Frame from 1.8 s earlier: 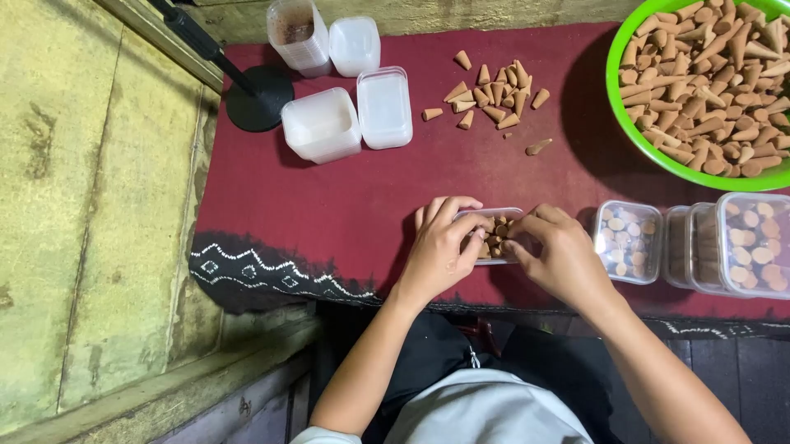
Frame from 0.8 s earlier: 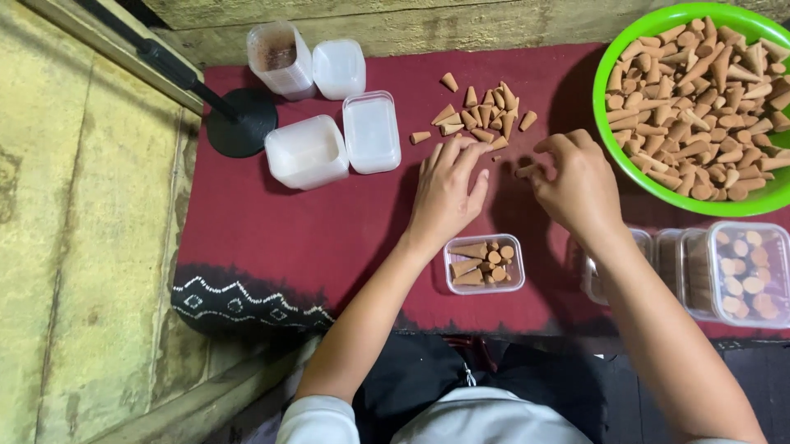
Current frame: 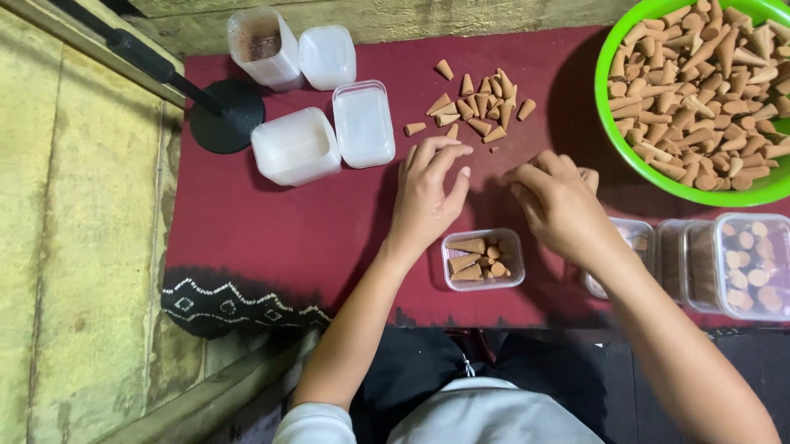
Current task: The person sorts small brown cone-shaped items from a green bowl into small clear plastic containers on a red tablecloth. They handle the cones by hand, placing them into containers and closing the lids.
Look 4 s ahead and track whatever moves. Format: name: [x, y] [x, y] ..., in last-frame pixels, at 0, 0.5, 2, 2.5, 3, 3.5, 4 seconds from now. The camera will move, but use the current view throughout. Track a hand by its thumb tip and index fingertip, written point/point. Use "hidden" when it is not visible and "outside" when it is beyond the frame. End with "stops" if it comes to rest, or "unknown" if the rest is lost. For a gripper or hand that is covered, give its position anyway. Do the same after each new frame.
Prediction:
brown cone: [509, 180] [519, 262] [520, 254] [512, 258] hidden hidden hidden
left hand: [463, 171]/[469, 155] [455, 232]/[461, 216] [453, 252]/[458, 238] [451, 245]/[454, 227] [447, 166]/[451, 143] [449, 147]/[455, 126] [442, 145]/[448, 131]
right hand: [519, 193]/[511, 186] [518, 265]/[519, 258] [542, 267]/[519, 257] [520, 251]/[514, 238] [503, 151]/[504, 129] [487, 126]/[493, 134] [485, 130]/[486, 130]

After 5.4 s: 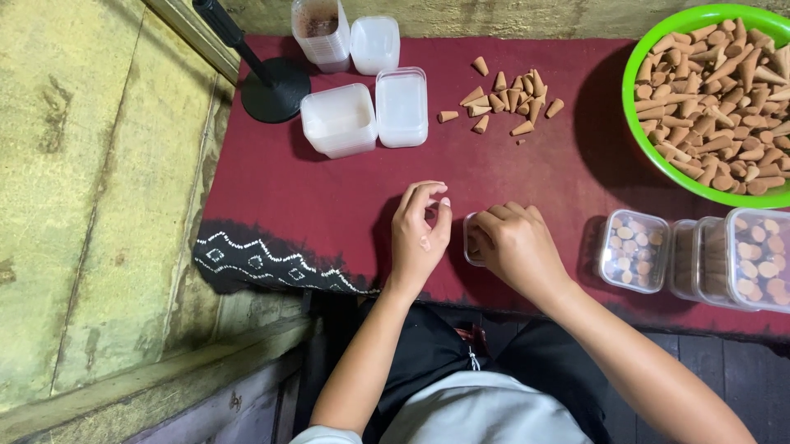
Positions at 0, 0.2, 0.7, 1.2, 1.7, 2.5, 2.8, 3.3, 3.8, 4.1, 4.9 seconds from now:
long brown cone: [535, 109] [535, 109] [535, 109] [535, 109] [535, 109] [535, 109] [533, 112] [535, 111] [509, 214] [495, 225] [486, 226]
left hand: [441, 201]/[445, 193] [442, 202]/[445, 194] [442, 204]/[446, 197] [445, 203]/[449, 195] [447, 203]/[451, 195] [479, 145]/[483, 129] [483, 128]/[488, 110] [479, 134]/[485, 118] [435, 204]/[438, 188] [437, 218]/[439, 206] [439, 221]/[443, 210]
right hand: [480, 238]/[478, 230] [480, 238]/[481, 229] [478, 235]/[479, 230] [489, 230]/[492, 219] [491, 229]/[490, 216] [523, 147]/[530, 132] [537, 126]/[548, 110] [537, 118]/[548, 112] [516, 218]/[507, 208] [500, 237]/[502, 224] [488, 237]/[492, 226]

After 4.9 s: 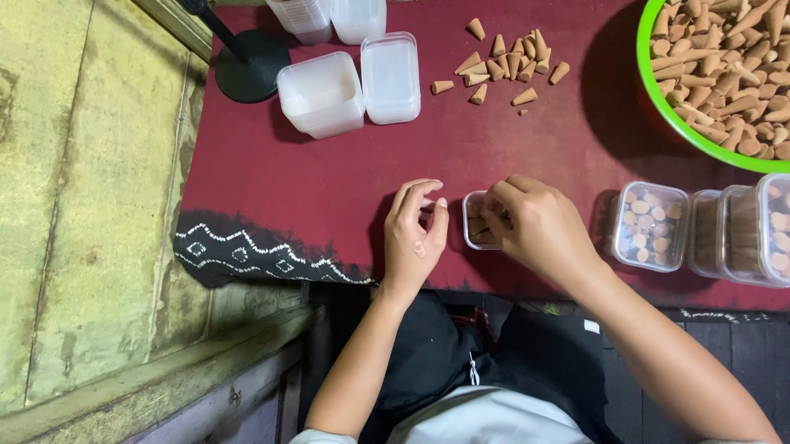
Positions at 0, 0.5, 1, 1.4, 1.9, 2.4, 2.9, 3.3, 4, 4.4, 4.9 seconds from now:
brown cone: [479, 94] [479, 94] [479, 94] [479, 94] [479, 94] [479, 94] [479, 94] [477, 99] [474, 109] [460, 172] [484, 224]
brown cone: [513, 65] [513, 65] [513, 65] [513, 65] [513, 65] [513, 65] [513, 65] [513, 65] [515, 92] [531, 162] [547, 210]
left hand: [437, 202]/[441, 190] [439, 203]/[443, 191] [439, 200]/[443, 190] [441, 199]/[445, 189] [446, 195]/[450, 185] [464, 156]/[468, 137] [474, 98]/[481, 81] [480, 106]/[480, 95] [473, 125]/[477, 108] [459, 182]/[464, 167] [475, 233]/[472, 212]
right hand: [492, 218]/[496, 206] [512, 212]/[493, 190] [509, 221]/[507, 219] [506, 220]/[504, 218] [517, 208]/[512, 200] [538, 150]/[542, 119] [525, 98]/[534, 72] [516, 85]/[516, 65] [520, 101]/[520, 89] [529, 175]/[535, 156] [551, 222]/[564, 189]

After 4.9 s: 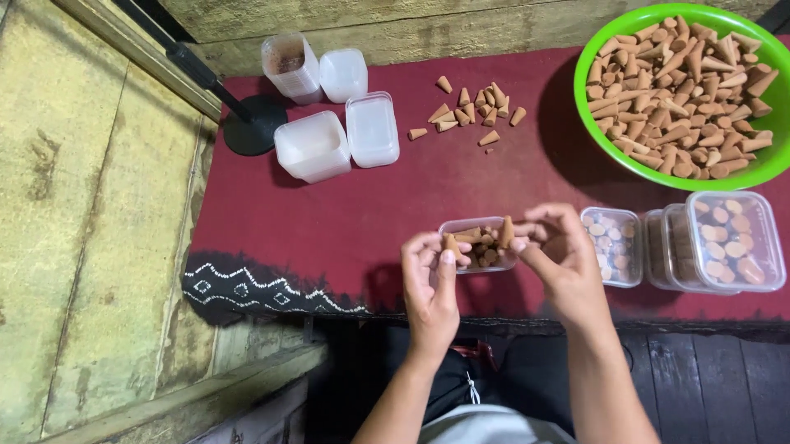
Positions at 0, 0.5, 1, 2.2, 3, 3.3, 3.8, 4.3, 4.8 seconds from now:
brown cone: [452, 245] [461, 256] [458, 253] [450, 250] [446, 257] [427, 260] [436, 241] [436, 236] [433, 235]
brown cone: [506, 231] [503, 236] [506, 242] [516, 242] [514, 239] [509, 241] [485, 234] [466, 221] [458, 221]
left hand: [445, 254]/[443, 236] [465, 264]/[462, 245] [465, 257]/[458, 236] [445, 256]/[442, 234] [442, 259]/[437, 254] [428, 260]/[424, 251] [441, 242]/[437, 228] [441, 237]/[434, 227] [438, 235]/[433, 228]
right hand: [515, 242]/[524, 213] [500, 255]/[502, 233] [509, 248]/[513, 222] [513, 254]/[524, 229] [521, 250]/[511, 231] [522, 243]/[514, 231] [504, 248]/[499, 237] [487, 244]/[482, 228] [479, 240]/[473, 230]

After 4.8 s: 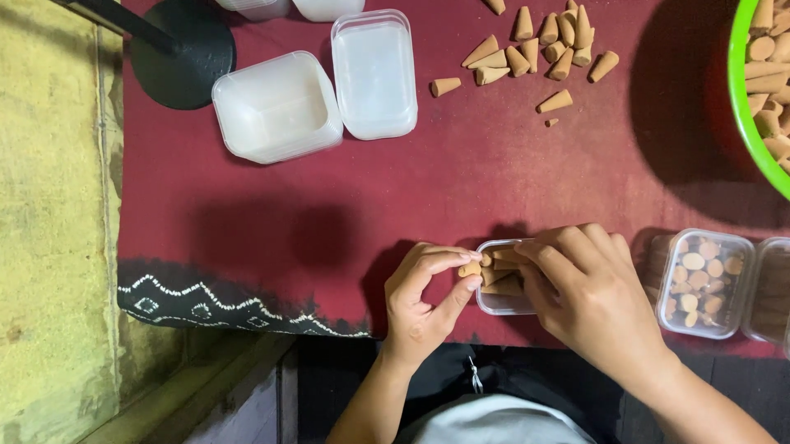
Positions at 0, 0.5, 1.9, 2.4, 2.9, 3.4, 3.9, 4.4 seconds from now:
brown cone: [469, 269] [469, 273] [522, 276] [515, 273] [534, 283] [505, 274] hidden hidden
left hand: [477, 274]/[470, 262] [476, 278]/[469, 266] [473, 298]/[480, 288] [461, 296]/[468, 284] [461, 295]/[468, 282] [457, 291]/[464, 277] [454, 286]/[461, 272] [459, 285]/[465, 272]
right hand: [526, 265]/[519, 251] [522, 261]/[525, 264] [528, 285]/[529, 278] [527, 295]/[528, 280] [533, 292]/[541, 284] [512, 277]/[527, 284] stops

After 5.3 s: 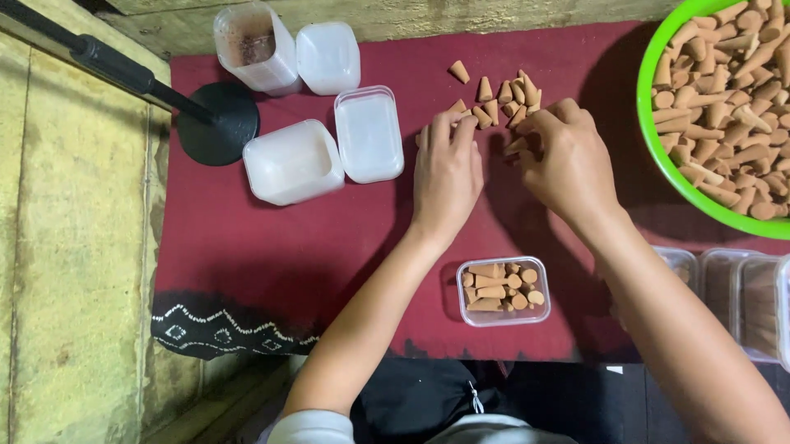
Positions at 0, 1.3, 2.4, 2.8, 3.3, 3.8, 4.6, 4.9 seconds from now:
pale tan cone: hidden [475, 294] [502, 353] [505, 364] [493, 347] [474, 323] [477, 334] [480, 340]
brown cone: [516, 146] [544, 295] [563, 353] [577, 375] [563, 330] [563, 327] [555, 335] [552, 334]
left hand: [469, 144]/[474, 124] [468, 295]/[464, 256] [500, 358]/[497, 340] [492, 351]/[495, 341] [483, 338]/[493, 320] [470, 326]/[467, 298] [469, 334]/[478, 314] [482, 340]/[484, 323]
right hand: [527, 156]/[526, 134] [545, 283]/[535, 267] [551, 344]/[549, 321] [568, 358]/[575, 341] [563, 318]/[538, 290] [566, 314]/[536, 297] [553, 322]/[537, 297] [556, 322]/[540, 303]

